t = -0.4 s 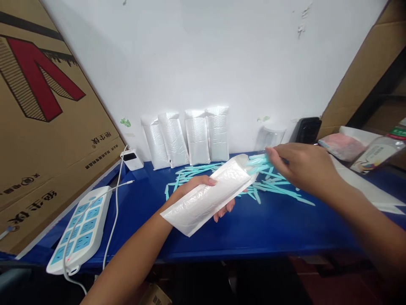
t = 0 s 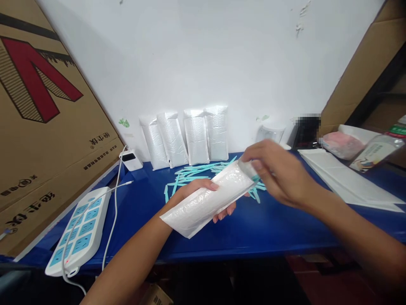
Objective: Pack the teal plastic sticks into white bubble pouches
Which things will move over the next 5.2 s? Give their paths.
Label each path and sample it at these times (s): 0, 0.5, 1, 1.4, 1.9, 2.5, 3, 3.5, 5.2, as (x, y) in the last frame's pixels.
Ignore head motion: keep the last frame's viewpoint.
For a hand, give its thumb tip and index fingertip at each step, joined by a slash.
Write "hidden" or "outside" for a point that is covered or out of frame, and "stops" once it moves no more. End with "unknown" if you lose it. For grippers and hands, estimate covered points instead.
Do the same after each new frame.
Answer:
white bubble pouch: (208, 199) (198, 177) (204, 182) (204, 184) (204, 184) (205, 184) (204, 184) (199, 180) (199, 180)
bunch of teal plastic sticks: hidden hidden hidden hidden (265, 177) (253, 179) (254, 178) (234, 177) (255, 164)
left hand: (217, 186)/(244, 198) (197, 165)/(228, 162) (206, 171)/(233, 171) (208, 173)/(234, 173) (209, 173)/(234, 174) (210, 174)/(234, 175) (209, 173)/(233, 175) (204, 168)/(227, 167) (204, 168)/(227, 167)
right hand: (257, 164)/(245, 165) (276, 186)/(282, 185) (286, 172)/(291, 178) (281, 195)/(279, 189) (269, 187)/(269, 184) (253, 185)/(247, 179) (252, 185)/(253, 184) (229, 181)/(238, 184) (242, 160)/(249, 173)

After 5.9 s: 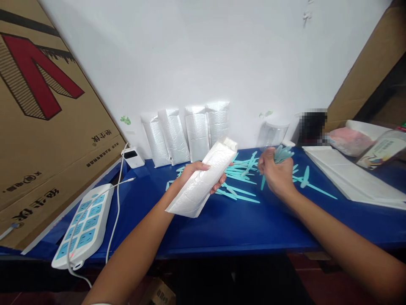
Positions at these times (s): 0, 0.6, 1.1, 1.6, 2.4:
white bubble pouch: (202, 179) (201, 180) (203, 183) (204, 189) (194, 170)
bunch of teal plastic sticks: (279, 157) (265, 162) (256, 158) (243, 156) hidden
left hand: (207, 168)/(231, 167) (208, 168)/(232, 168) (210, 170)/(234, 173) (213, 174)/(240, 180) (192, 167)/(221, 154)
right hand: (264, 149)/(260, 165) (250, 156)/(257, 173) (250, 158)/(251, 167) (248, 144)/(258, 156) (305, 122)/(296, 130)

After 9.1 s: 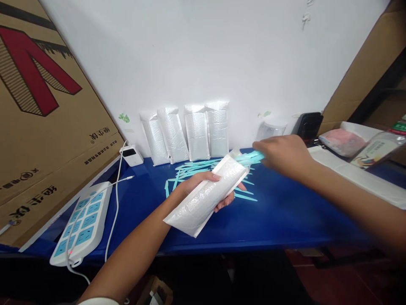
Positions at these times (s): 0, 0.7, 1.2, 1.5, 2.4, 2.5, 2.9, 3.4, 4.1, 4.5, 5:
white bubble pouch: (206, 196) (199, 178) (208, 175) (222, 173) (215, 135) (210, 134) (203, 142) (208, 150) (205, 150) stops
bunch of teal plastic sticks: (250, 158) (219, 137) (202, 140) hidden hidden hidden hidden hidden hidden hidden hidden
bunch of teal plastic sticks: hidden hidden hidden hidden hidden hidden hidden (258, 148) (255, 168) (250, 169) (253, 154)
left hand: (219, 178)/(244, 192) (201, 170)/(228, 167) (210, 177)/(221, 155) (228, 198)/(249, 176) (224, 166)/(219, 158) (222, 165)/(215, 155) (214, 170)/(205, 161) (217, 175)/(209, 166) (215, 173)/(207, 167) stops
right hand: (267, 154)/(263, 155) (257, 133)/(239, 112) (236, 144)/(226, 133) (231, 146)/(223, 151) (257, 141)/(249, 135) (259, 156)/(248, 151) (251, 165)/(249, 165) (258, 138)/(263, 141) (250, 173)/(250, 170) (246, 172)/(249, 173) (252, 158)/(256, 162)

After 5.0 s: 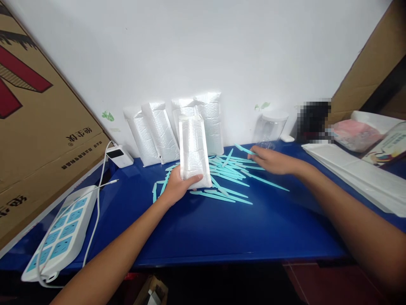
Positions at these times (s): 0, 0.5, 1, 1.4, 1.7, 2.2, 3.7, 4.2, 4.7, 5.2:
white bubble pouch: (194, 151) (194, 151) (195, 151) (195, 151) (196, 151) (196, 151) (214, 163) (219, 177) (223, 184) (223, 183)
bunch of teal plastic sticks: (249, 152) (258, 167) (254, 163) (245, 152) (237, 162) (246, 168) hidden (258, 140) (256, 157) hidden
left hand: (204, 175)/(198, 168) (204, 175)/(198, 167) (204, 175)/(198, 168) (204, 176)/(198, 167) (204, 176)/(198, 167) (204, 176)/(198, 167) (204, 190)/(204, 180) (201, 196)/(207, 188) (200, 203)/(209, 194) (202, 205)/(213, 194)
right hand: (247, 158)/(253, 161) (250, 168)/(261, 172) (249, 171)/(258, 170) (242, 155)/(243, 160) (232, 171)/(239, 172) (240, 175)/(251, 175) unknown

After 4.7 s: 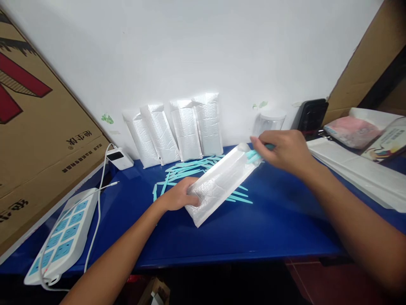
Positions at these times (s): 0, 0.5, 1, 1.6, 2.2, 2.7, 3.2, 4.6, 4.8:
white bubble pouch: (222, 184) (222, 183) (220, 183) (206, 160) (208, 166) (193, 164) (198, 163) (193, 163) (192, 162)
bunch of teal plastic sticks: hidden hidden hidden hidden (236, 151) (238, 156) (240, 156) (242, 162) (244, 154)
left hand: (200, 203)/(209, 194) (202, 205)/(212, 194) (215, 209)/(218, 192) (220, 194)/(207, 172) (217, 194)/(207, 173) (206, 177)/(200, 165) (216, 192)/(213, 175) (210, 185)/(204, 169) (210, 184)/(203, 169)
right hand: (256, 141)/(265, 152) (245, 149)/(253, 158) (244, 152)/(238, 156) (236, 163)/(231, 154) (225, 178)/(228, 179) (238, 154)/(243, 161) (236, 158)/(244, 163) (240, 168)/(248, 167) (243, 160)/(252, 163)

